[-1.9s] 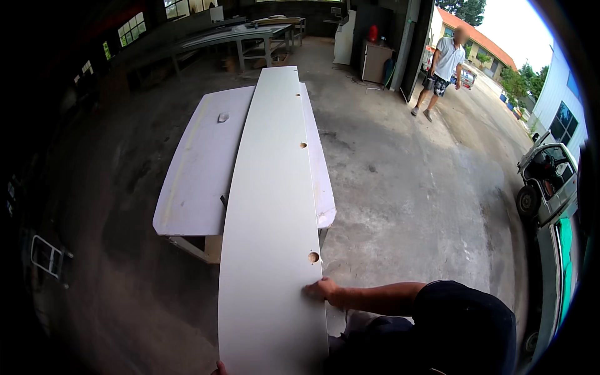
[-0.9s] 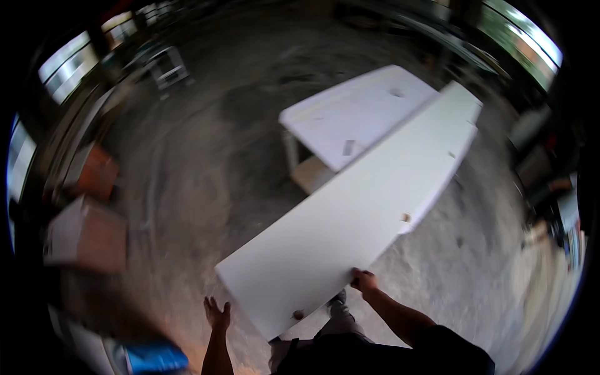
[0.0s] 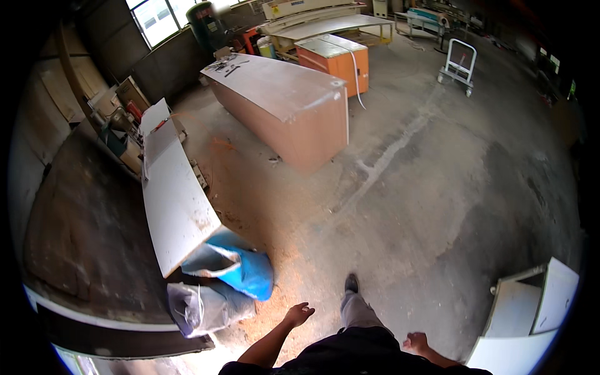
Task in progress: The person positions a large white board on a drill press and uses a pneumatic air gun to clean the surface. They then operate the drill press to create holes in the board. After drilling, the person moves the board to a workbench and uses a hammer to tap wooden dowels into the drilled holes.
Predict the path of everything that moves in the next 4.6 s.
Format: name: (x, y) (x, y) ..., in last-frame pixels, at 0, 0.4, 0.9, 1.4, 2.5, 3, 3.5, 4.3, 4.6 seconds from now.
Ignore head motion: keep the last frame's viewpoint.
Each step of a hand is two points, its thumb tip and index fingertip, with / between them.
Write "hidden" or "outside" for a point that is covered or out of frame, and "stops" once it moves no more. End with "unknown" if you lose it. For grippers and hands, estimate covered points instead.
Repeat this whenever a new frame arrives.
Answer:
wooden-handled hammer: (232, 71) (232, 71) (232, 71) (232, 71) hidden hidden (252, 131) (272, 148) (266, 198)
coiled edge-banding strip: hidden hidden hidden hidden hidden hidden (292, 115) (298, 181) (301, 191)
left hand: (314, 310)/(306, 304) (258, 251)/(255, 254) (228, 117)/(227, 119) (239, 80)/(239, 77) (265, 79)/(267, 77) (266, 81)/(268, 79) (268, 83)/(267, 86) (266, 93)/(277, 94) (314, 106)/(323, 98)
right hand: (401, 341)/(404, 343) (330, 167)/(330, 168) (300, 141)/(300, 143) (270, 93)/(272, 94) (224, 108)/(225, 112) (221, 105)/(221, 108) (237, 99)/(240, 101) (258, 111)/(257, 115) (266, 167)/(264, 170)

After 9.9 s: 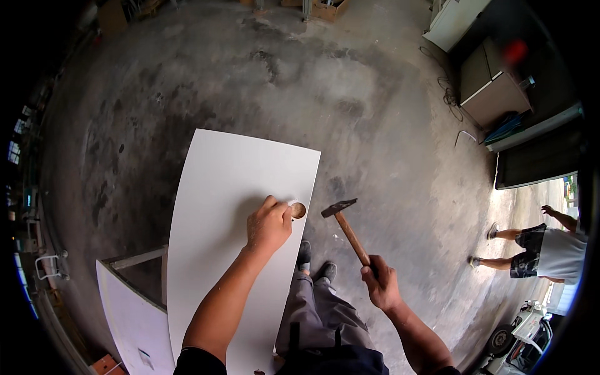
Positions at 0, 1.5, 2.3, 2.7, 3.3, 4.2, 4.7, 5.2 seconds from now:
wooden-handled hammer: (353, 240) (327, 222) (333, 232) (324, 242) (328, 239) (327, 243) (305, 339) (298, 360)
strip of white plastic dowels: (291, 202) hidden hidden hidden hidden (256, 283) (259, 368) (262, 365)
left hand: (287, 209)/(285, 208) (281, 221)/(279, 223) (287, 226)/(286, 227) (287, 225)/(285, 229) (286, 226)/(283, 230) (253, 287)/(254, 282) (259, 371)/(259, 371) (264, 367)/(263, 369)
right hand: (364, 269)/(366, 262) (347, 244)/(344, 224) (350, 256)/(349, 239) (343, 267)/(343, 250) (347, 264)/(346, 246) (352, 267)/(347, 250) (328, 348)/(320, 339) (320, 368)/(308, 362)

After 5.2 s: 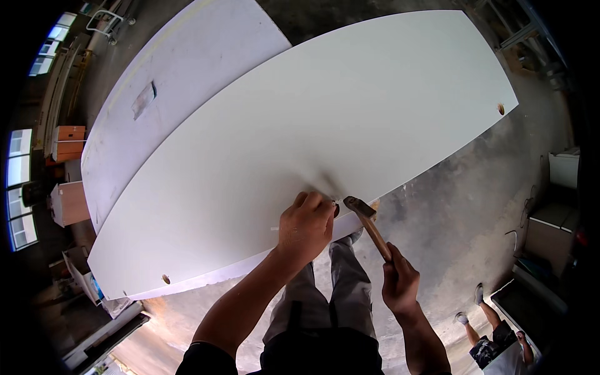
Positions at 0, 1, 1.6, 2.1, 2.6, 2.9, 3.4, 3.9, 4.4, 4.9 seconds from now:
wooden-handled hammer: (375, 234) (369, 231) (349, 238) (354, 242) (346, 253) (253, 282) (204, 290) (195, 302) (199, 290) (191, 292)
strip of white plastic dowels: (333, 202) (312, 213) (313, 213) (257, 244) (217, 266) (173, 272) (174, 271) (175, 272) (171, 275) (168, 274)
left hand: (330, 208)/(327, 209) (308, 220)/(305, 220) (309, 217)/(306, 220) (290, 230)/(289, 229) (213, 268)/(211, 266) (172, 276)/(170, 276) (173, 274)/(173, 275) (175, 275)/(173, 276) (171, 278)/(170, 280) (168, 277)/(167, 279)
right hand: (388, 264)/(391, 243) (389, 264)/(391, 243) (368, 271)/(369, 252) (365, 270)/(370, 250) (352, 287)/(354, 269) (267, 304)/(264, 291) (218, 311)/(212, 298) (204, 323)/(198, 311) (212, 312)/(206, 301) (203, 316)/(195, 304)

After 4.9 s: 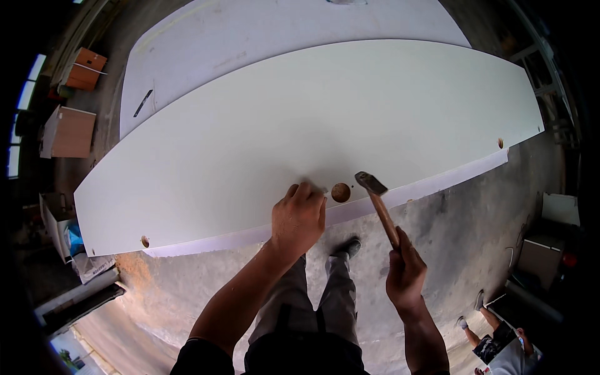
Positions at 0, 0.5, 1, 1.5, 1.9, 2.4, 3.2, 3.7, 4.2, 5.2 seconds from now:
wooden-handled hammer: (384, 216) (361, 223) (357, 224) (278, 256) (209, 262) (178, 258) (183, 261) (170, 259) (166, 270) (158, 262)
strip of white plastic dowels: (324, 194) (325, 196) (275, 216) (156, 242) (156, 236) (156, 235) (144, 239) (147, 240) (148, 240) (110, 247)
left hand: (320, 201)/(318, 203) (320, 200)/(319, 204) (269, 221)/(271, 220) (155, 245)/(153, 242) (154, 239)/(154, 238) (154, 239)/(154, 241) (143, 241)/(142, 240) (145, 243)/(144, 243) (147, 244)/(146, 243) (108, 265)/(106, 264)
right hand: (395, 251)/(400, 228) (377, 256)/(379, 233) (372, 255)/(376, 234) (288, 285)/(288, 268) (221, 292)/(219, 276) (190, 283)/(185, 268) (189, 286)/(183, 270) (179, 283)/(174, 268) (172, 288)/(165, 273) (162, 284)/(165, 271)

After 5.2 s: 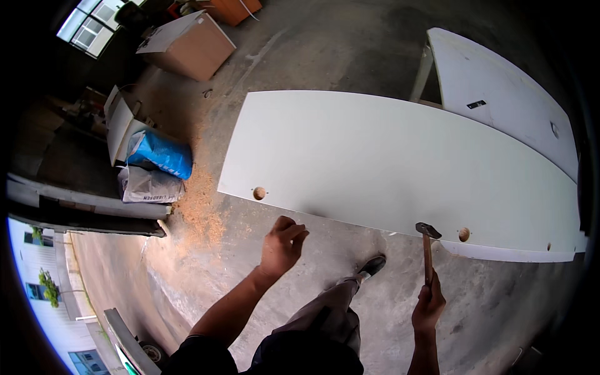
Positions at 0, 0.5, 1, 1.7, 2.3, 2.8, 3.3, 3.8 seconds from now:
wooden-handled hammer: (428, 260) (321, 239) (293, 225) (295, 224) (286, 222) (277, 222) (275, 225) (283, 223)
strip of white plastic dowels: (330, 209) (271, 196) (270, 196) (265, 197) (257, 194) hidden hidden hidden
left hand: (305, 233)/(303, 230) (264, 200)/(266, 198) (265, 200)/(264, 200) (261, 202)/(262, 200) (253, 196)/(252, 195) (253, 198)/(252, 197) (235, 188)/(238, 190) (213, 189)/(219, 191)
right hand: (427, 287)/(431, 272) (324, 264)/(331, 247) (298, 253)/(301, 235) (298, 255)/(304, 236) (285, 250)/(291, 231) (279, 247)/(285, 231) (272, 245)/(276, 226) (283, 250)/(291, 234)

